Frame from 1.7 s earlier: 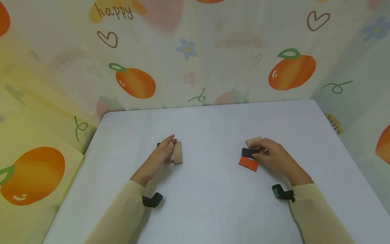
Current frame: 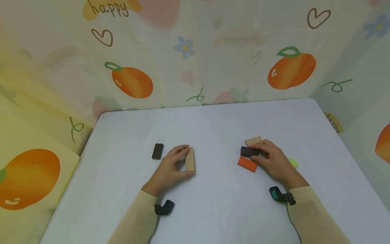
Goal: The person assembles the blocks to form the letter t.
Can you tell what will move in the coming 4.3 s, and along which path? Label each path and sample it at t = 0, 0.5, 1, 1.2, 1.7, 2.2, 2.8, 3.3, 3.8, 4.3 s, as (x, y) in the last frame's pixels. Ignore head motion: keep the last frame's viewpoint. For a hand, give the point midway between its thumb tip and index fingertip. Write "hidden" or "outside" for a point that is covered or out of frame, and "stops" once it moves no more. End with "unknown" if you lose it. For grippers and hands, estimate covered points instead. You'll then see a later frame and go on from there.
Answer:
long light wooden block: (190, 160) (204, 166) stops
dark brown block: (249, 151) (248, 151) (243, 148) (239, 147) (225, 145) (216, 146) (214, 148) stops
left hand: (189, 160) (202, 166) (203, 167) (204, 170) (204, 170) (204, 170) (204, 169) (204, 169) (204, 169) (197, 160)
right hand: (246, 152) (245, 151) (239, 149) (235, 148) (222, 145) (213, 146) (210, 148) stops

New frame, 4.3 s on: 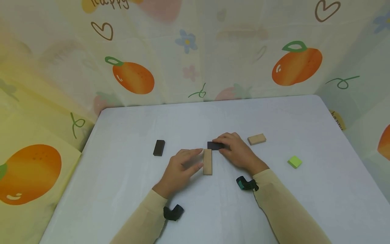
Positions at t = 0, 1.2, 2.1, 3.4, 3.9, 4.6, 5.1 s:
dark brown block: (159, 148) (159, 148) (158, 146) (173, 147) (181, 147) (194, 145) (198, 146)
left hand: (199, 157) (148, 133) (155, 142) (173, 146) (181, 146) (194, 144) (197, 145)

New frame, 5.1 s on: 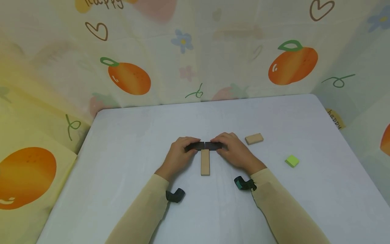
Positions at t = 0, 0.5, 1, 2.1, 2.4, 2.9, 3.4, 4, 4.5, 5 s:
left hand: (195, 145) (195, 145) (200, 152) (206, 158) stops
right hand: (210, 145) (210, 146) (210, 145) (217, 130) (223, 127) (241, 125) (250, 128) (248, 133) stops

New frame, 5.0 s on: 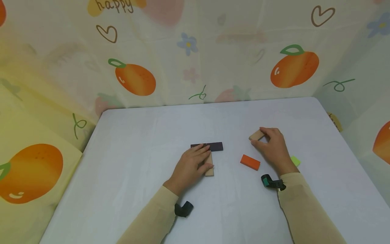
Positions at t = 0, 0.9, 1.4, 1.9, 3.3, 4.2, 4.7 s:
short light wooden block: (257, 136) (250, 134) (240, 133) (226, 129) (209, 134) (206, 136) (205, 136)
right hand: (252, 135) (246, 133) (237, 133) (223, 129) (206, 131) (203, 134) (203, 132)

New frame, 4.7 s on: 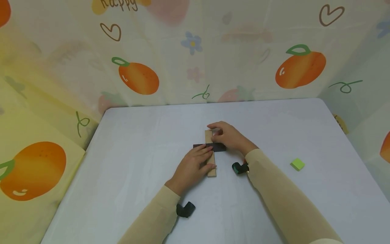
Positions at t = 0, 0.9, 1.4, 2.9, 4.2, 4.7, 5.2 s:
lime green square block: (297, 164) (297, 164) (297, 164) (297, 164) (298, 163) (297, 161) (287, 161)
right hand: (206, 132) (218, 117) (234, 119) (291, 145) (291, 160) (290, 160) (281, 161)

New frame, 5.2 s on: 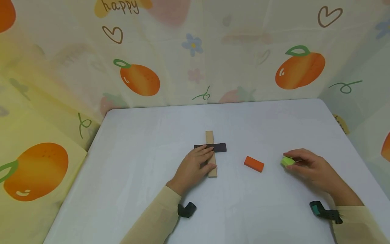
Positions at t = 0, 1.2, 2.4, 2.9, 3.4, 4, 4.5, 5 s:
lime green square block: (288, 161) (250, 174) (221, 182) (221, 184) (219, 183) stops
right hand: (282, 161) (244, 174) (214, 184) (219, 181) (218, 182) (216, 183) (216, 183) (216, 179)

